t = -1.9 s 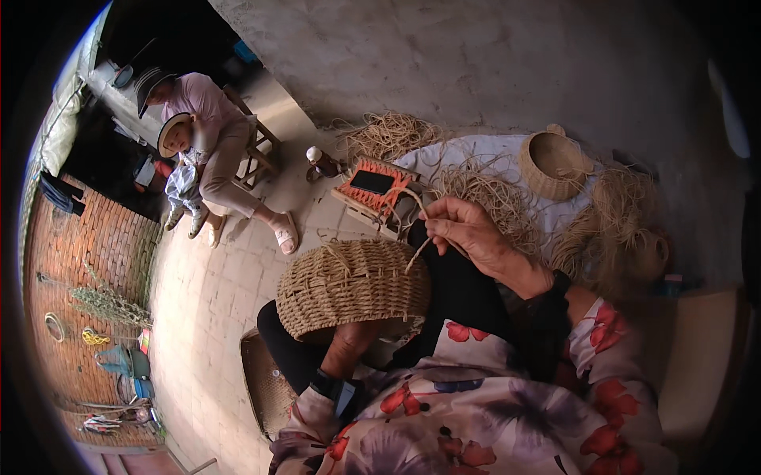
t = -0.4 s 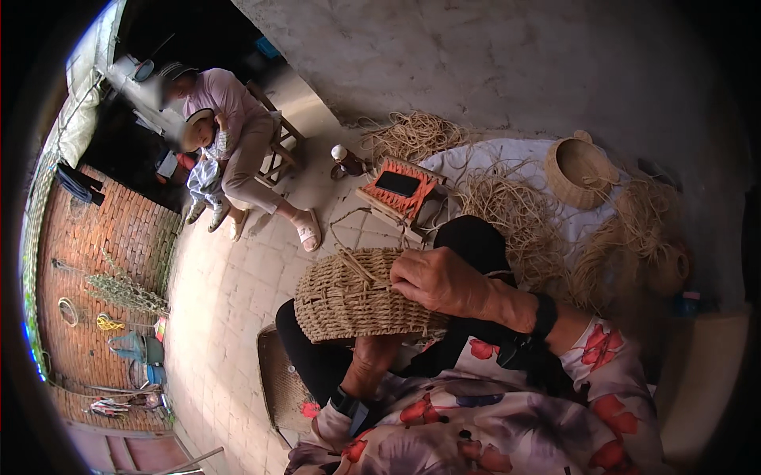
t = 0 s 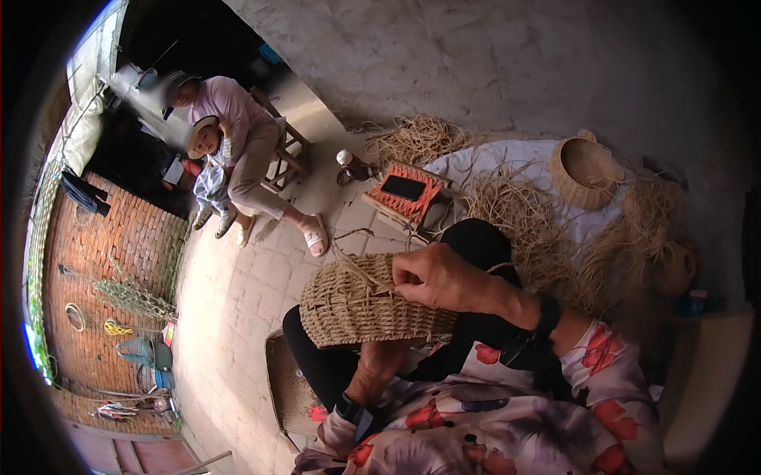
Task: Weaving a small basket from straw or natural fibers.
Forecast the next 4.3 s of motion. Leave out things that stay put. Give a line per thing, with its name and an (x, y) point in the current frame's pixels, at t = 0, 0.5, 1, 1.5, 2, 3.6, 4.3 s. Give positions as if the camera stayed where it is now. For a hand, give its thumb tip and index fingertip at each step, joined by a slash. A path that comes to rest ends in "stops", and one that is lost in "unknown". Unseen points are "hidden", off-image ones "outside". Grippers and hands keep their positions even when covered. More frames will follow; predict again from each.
long straw weaving strand: (390, 285) (412, 283) (409, 289) (404, 285) (475, 261) (410, 287) (407, 281)
left hand: (371, 316)/(395, 297) (372, 312)/(404, 296) (375, 311)/(405, 297) (384, 311)/(397, 297) (389, 308)/(398, 294) (389, 300)/(408, 286) (390, 295)/(416, 279)
right hand: (403, 286)/(406, 281) (430, 289)/(424, 286) (421, 292)/(421, 283) (419, 289)/(423, 275) (459, 276)/(473, 265) (424, 287)/(429, 279) (418, 293)/(413, 276)

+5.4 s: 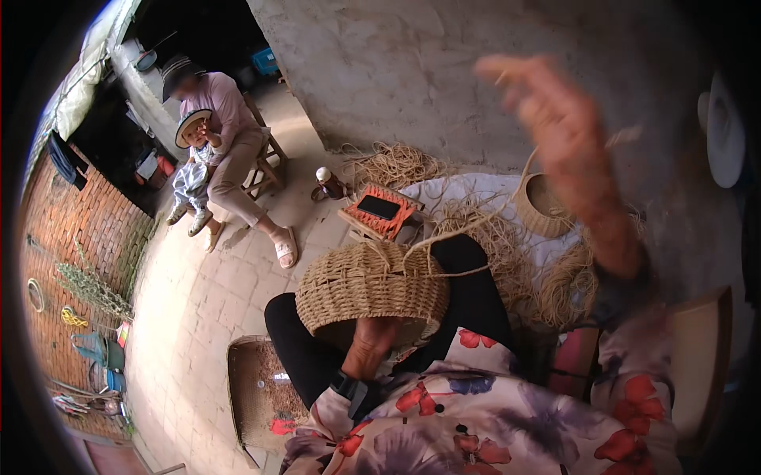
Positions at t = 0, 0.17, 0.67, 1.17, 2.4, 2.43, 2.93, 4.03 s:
partly woven straw basket: (371, 292) (371, 293) (367, 293) (369, 294) (350, 268) (357, 264) (366, 305) (391, 289)
long straw weaving strand: (482, 222) (422, 286) (406, 306) (408, 306) hidden hidden hidden (458, 257)
left hand: (363, 288)/(389, 275) (367, 288)/(392, 276) (380, 285)/(393, 275) (362, 292)/(376, 280) (417, 271)/(425, 261) (420, 273)/(427, 262) (354, 327)/(359, 324) (350, 274)/(347, 270)
right hand: (519, 95)/(490, 68) (421, 252)/(414, 242) (404, 270)/(401, 266) (387, 267)/(389, 263) (366, 294)/(371, 288) (371, 291)/(376, 285) (371, 242)/(371, 232) (470, 234)/(472, 235)

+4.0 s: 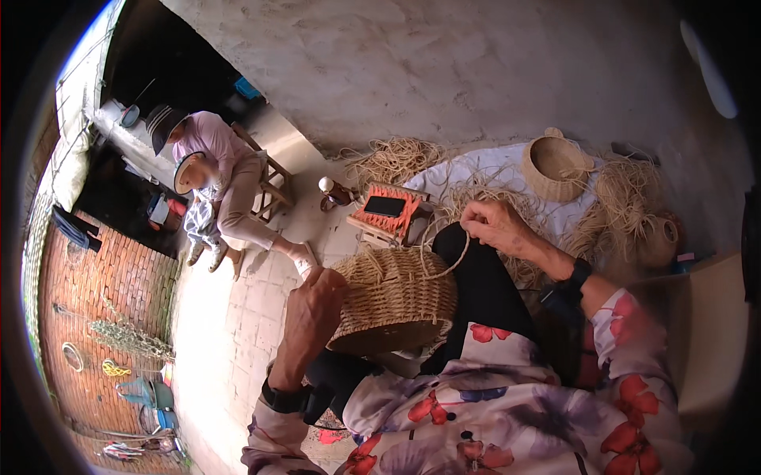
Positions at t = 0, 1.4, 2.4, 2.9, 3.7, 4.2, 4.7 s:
partly woven straw basket: (390, 299) (350, 315) (377, 301) (383, 300) (382, 299) (384, 301) (395, 259)
long straw weaving strand: (458, 252) (298, 416) (367, 255) (353, 250) (345, 266) hidden hidden
left hand: (347, 291)/(343, 288) (296, 365)/(279, 348) (363, 291)/(380, 273) (371, 290)/(382, 272) (359, 292)/(372, 274) (400, 286)/(400, 271) (500, 243)/(507, 227)
right hand: (466, 225)/(469, 226) (302, 415)/(266, 338) (376, 275)/(365, 272) (374, 280)/(370, 279) (360, 282)/(355, 282) (361, 291)/(358, 284) (356, 272)/(350, 259)

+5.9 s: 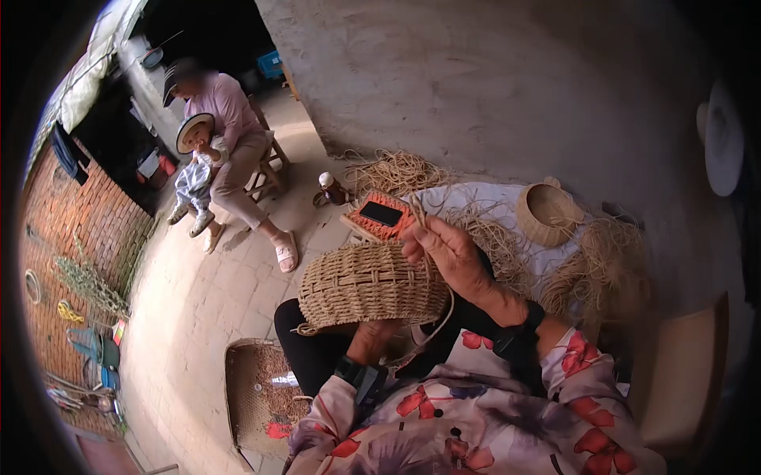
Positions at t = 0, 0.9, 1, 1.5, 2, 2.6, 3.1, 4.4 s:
long straw weaving strand: (428, 267) (452, 331) (451, 331) (453, 330) (455, 327) (456, 327) (455, 329) (456, 322)
left hand: (389, 305)/(403, 292) (385, 287)/(404, 282) (387, 287)/(405, 283) (388, 288)/(405, 280) (388, 288)/(406, 279) (391, 292)/(402, 280) (378, 294)/(393, 282) (412, 341)/(414, 343)
right hand: (422, 232)/(410, 240) (435, 284)/(433, 274) (435, 288)/(433, 279) (432, 281)/(434, 276) (432, 278)/(436, 274) (425, 274)/(428, 270) (412, 276)/(418, 269) (398, 227)/(399, 222)

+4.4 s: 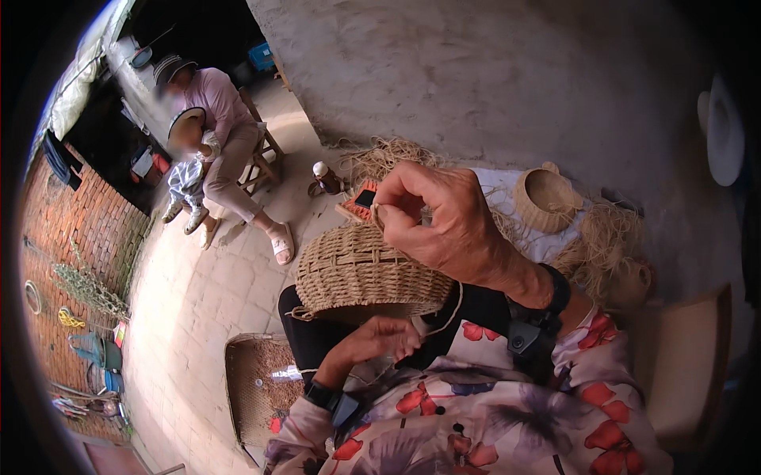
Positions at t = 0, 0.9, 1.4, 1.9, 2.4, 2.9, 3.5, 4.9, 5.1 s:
partly woven straw basket: (371, 273) (389, 267) (390, 263) (396, 265) (381, 265) (385, 265) (390, 267) (388, 267) (394, 264)
long straw weaving strand: (455, 306) (459, 304) (463, 304) (398, 209) (340, 238) (378, 253) (381, 251) (378, 258) (389, 257)
left hand: (410, 329)/(412, 331) (330, 234)/(336, 253) (285, 225)/(300, 235) (387, 238)/(391, 207) (249, 222)/(250, 221) (363, 252)/(368, 247) (359, 248)/(359, 241) (360, 267)/(359, 253) (367, 262)/(364, 254)
right hand: (391, 207)/(392, 202) (445, 270)/(449, 253) (445, 265)/(451, 254) (397, 240)/(396, 234) (431, 238)/(421, 222) (426, 245)/(416, 224) (426, 247)/(414, 225) (436, 243)/(428, 233) (437, 255)/(427, 251)

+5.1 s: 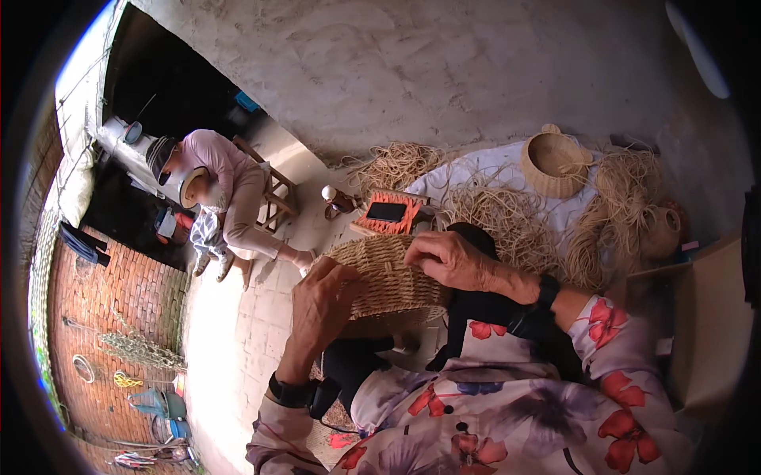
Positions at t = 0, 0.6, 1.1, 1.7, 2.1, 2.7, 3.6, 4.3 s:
partly woven straw basket: (383, 281) (353, 296) (353, 296) (362, 285) (362, 287) (357, 291) (352, 299) (340, 303)
long straw weaving strand: (378, 275) (310, 310) (440, 322) (416, 289) (418, 286) (415, 297) (430, 326) (420, 317)
left hand: (358, 285)/(354, 278) (303, 328)/(284, 308) (370, 340)/(367, 334) (381, 282)/(394, 269) (381, 284)/(392, 266) (373, 284)/(383, 266) (375, 286)/(395, 268) (362, 287)/(356, 280)
right hand: (426, 262)/(416, 260) (368, 333)/(315, 244) (410, 268)/(407, 264) (391, 263)/(395, 260) (384, 260)/(388, 254) (368, 263)/(370, 256) (370, 279)/(365, 274) (378, 274)/(379, 271)

